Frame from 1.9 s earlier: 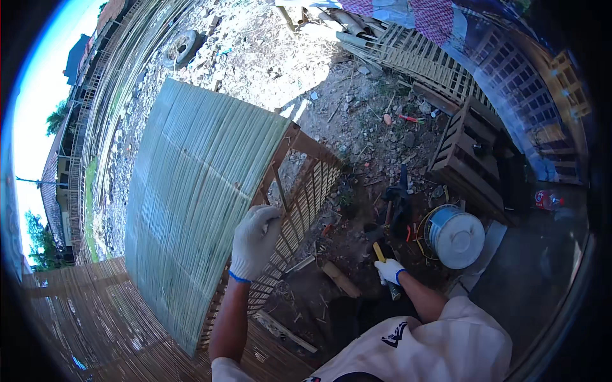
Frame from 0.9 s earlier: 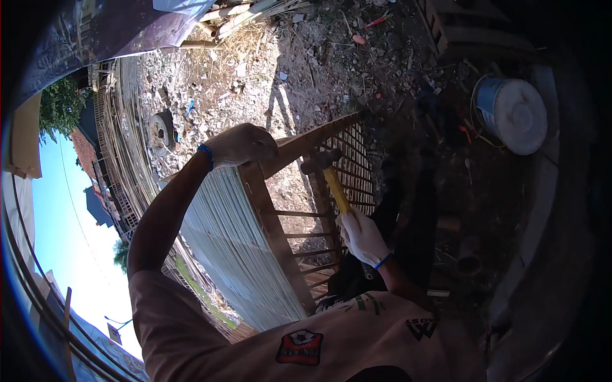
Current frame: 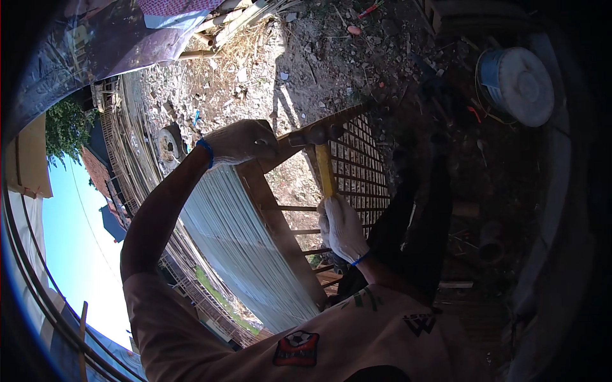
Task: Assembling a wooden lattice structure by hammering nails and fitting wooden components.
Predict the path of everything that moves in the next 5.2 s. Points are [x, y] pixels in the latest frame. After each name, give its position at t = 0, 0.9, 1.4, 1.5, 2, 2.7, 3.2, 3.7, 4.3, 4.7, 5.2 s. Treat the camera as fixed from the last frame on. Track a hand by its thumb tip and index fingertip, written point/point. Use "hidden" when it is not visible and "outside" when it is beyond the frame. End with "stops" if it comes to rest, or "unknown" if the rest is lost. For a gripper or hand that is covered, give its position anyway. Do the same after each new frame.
yellow-handled hammer: [326, 177] [332, 175] [339, 171] [324, 173] [325, 172] [330, 171] [324, 172] [360, 161] [331, 169] [375, 169] [386, 167]
left hand: [273, 154]/[273, 153] [271, 154]/[270, 149] [272, 152]/[269, 149] [270, 152]/[267, 149] [269, 152]/[265, 150] [276, 151]/[257, 154] [275, 151]/[246, 167] [275, 151]/[245, 168] [263, 148]/[251, 161] [278, 154]/[276, 154] [281, 153]/[278, 154]
right hand: [330, 196]/[322, 209] [335, 196]/[328, 209] [335, 191]/[326, 208] [328, 192]/[323, 211] [328, 186]/[325, 207] [335, 187]/[333, 206] [339, 179]/[333, 198] [360, 168]/[347, 185] [339, 187]/[336, 209] [375, 178]/[369, 196] [385, 177]/[379, 192]

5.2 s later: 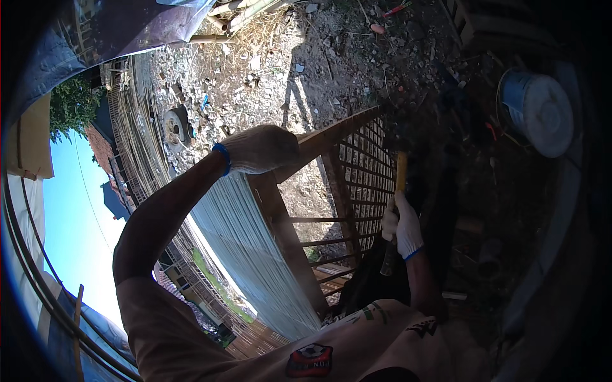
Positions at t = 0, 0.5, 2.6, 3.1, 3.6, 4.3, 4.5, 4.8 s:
yellow-handled hammer: [401, 181] [399, 183] [378, 175] [399, 170] [351, 116] [336, 91] [353, 78] [365, 69]
metal nail: hidden hidden hidden hidden hidden [304, 195] [284, 184] [281, 182]
left hand: [295, 158]/[291, 158] [295, 159]/[297, 157] [238, 153]/[243, 150] [232, 141]/[232, 139] [221, 140]/[218, 137] [308, 177]/[298, 174] [284, 169]/[277, 160] [280, 166]/[272, 162]
right hand: [399, 191]/[391, 206] [397, 195]/[390, 211] [380, 191]/[380, 182] [406, 168]/[394, 147] [356, 119]/[346, 109] [346, 100]/[350, 103] [364, 86]/[368, 90] [375, 77]/[376, 82]

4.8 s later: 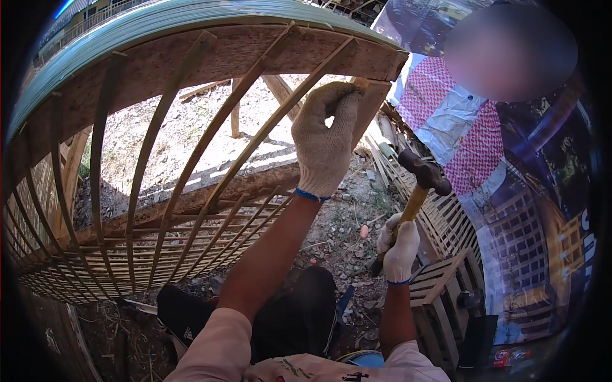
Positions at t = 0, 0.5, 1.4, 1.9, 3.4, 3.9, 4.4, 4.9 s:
yellow-handled hammer: [413, 207] [398, 205] [350, 165] [364, 169] [378, 231] [328, 260] [325, 266] [333, 272]
metal nail: [360, 90] [385, 96] [386, 97] stops
left hand: [350, 97]/[350, 90] [364, 96]/[380, 85] [355, 93]/[375, 84] [356, 93]/[372, 84] [380, 88]/[362, 73] [374, 96]/[362, 76] [369, 95]/[361, 66] [379, 101]/[359, 77]
right hand: [410, 218]/[391, 223] [386, 213]/[365, 211] [333, 171]/[302, 176] [343, 179]/[316, 187] [373, 244]/[353, 250] [324, 268]/[313, 279] [325, 268]/[315, 281] [337, 272]/[326, 284]

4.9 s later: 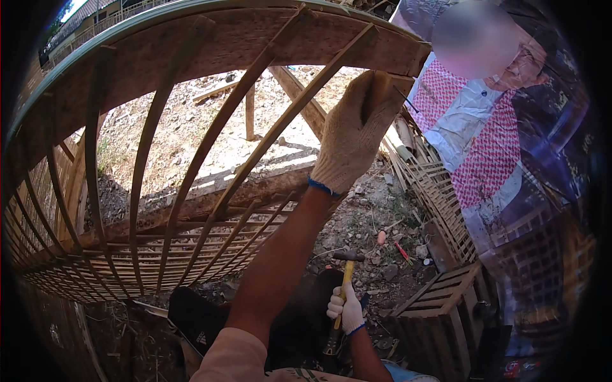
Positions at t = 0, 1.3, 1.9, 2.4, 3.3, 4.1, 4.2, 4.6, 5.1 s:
yellow-handled hammer: [346, 281] [317, 340] [326, 222] [312, 218] [321, 220] [310, 241] [296, 221] [303, 196] [281, 200]
left hand: [396, 103]/[375, 78] [360, 91]/[382, 103] [365, 106]/[361, 114] [350, 105]/[342, 109] [353, 112]/[345, 115] [349, 106]/[347, 105] [345, 114]/[341, 110] [340, 112]/[311, 107] [349, 133]/[317, 134]
right hand: [350, 281]/[338, 293] [315, 343]/[296, 350] [312, 232]/[299, 210] [283, 224]/[279, 192] [297, 219]/[278, 207] [286, 235]/[267, 240] [276, 238]/[256, 222] [278, 198]/[264, 176] [256, 203]/[242, 181]

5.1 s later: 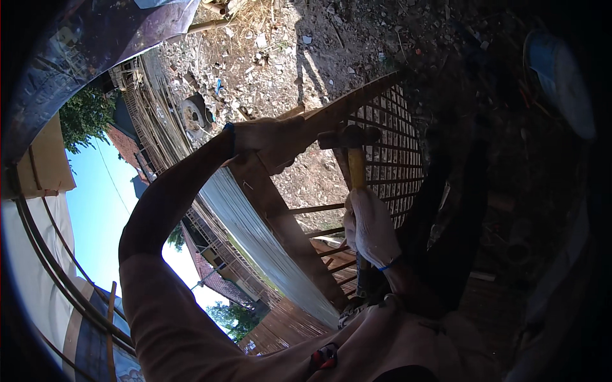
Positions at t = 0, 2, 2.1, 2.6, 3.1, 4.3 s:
yellow-handled hammer: [358, 177] [421, 152] [420, 165] [362, 176] [408, 169] [408, 149]
left hand: [301, 122]/[308, 144] [297, 119]/[310, 138] [303, 124]/[311, 126] [302, 119]/[310, 141] [306, 115]/[314, 135] [307, 114]/[315, 141]
right hand: [359, 197]/[348, 206] [405, 177]/[403, 191] [384, 188]/[378, 198] [384, 194]/[380, 209] [393, 195]/[381, 199] [400, 167]/[391, 178]

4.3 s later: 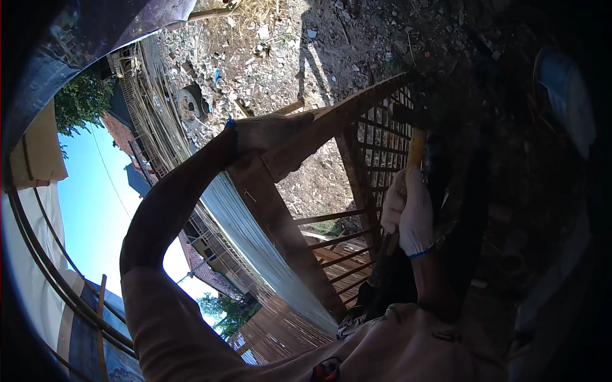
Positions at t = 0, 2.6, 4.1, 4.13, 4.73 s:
yellow-handled hammer: [415, 158] [328, 206] [356, 221] [369, 215] [516, 206]
left hand: [309, 114]/[315, 142] [238, 144]/[241, 126] [252, 109]/[274, 120] [249, 109]/[271, 120] [240, 137]/[265, 143]
right hand: [405, 176]/[395, 187] [334, 225]/[327, 232] [358, 246]/[389, 241] [370, 243]/[399, 239] [510, 209]/[511, 229]

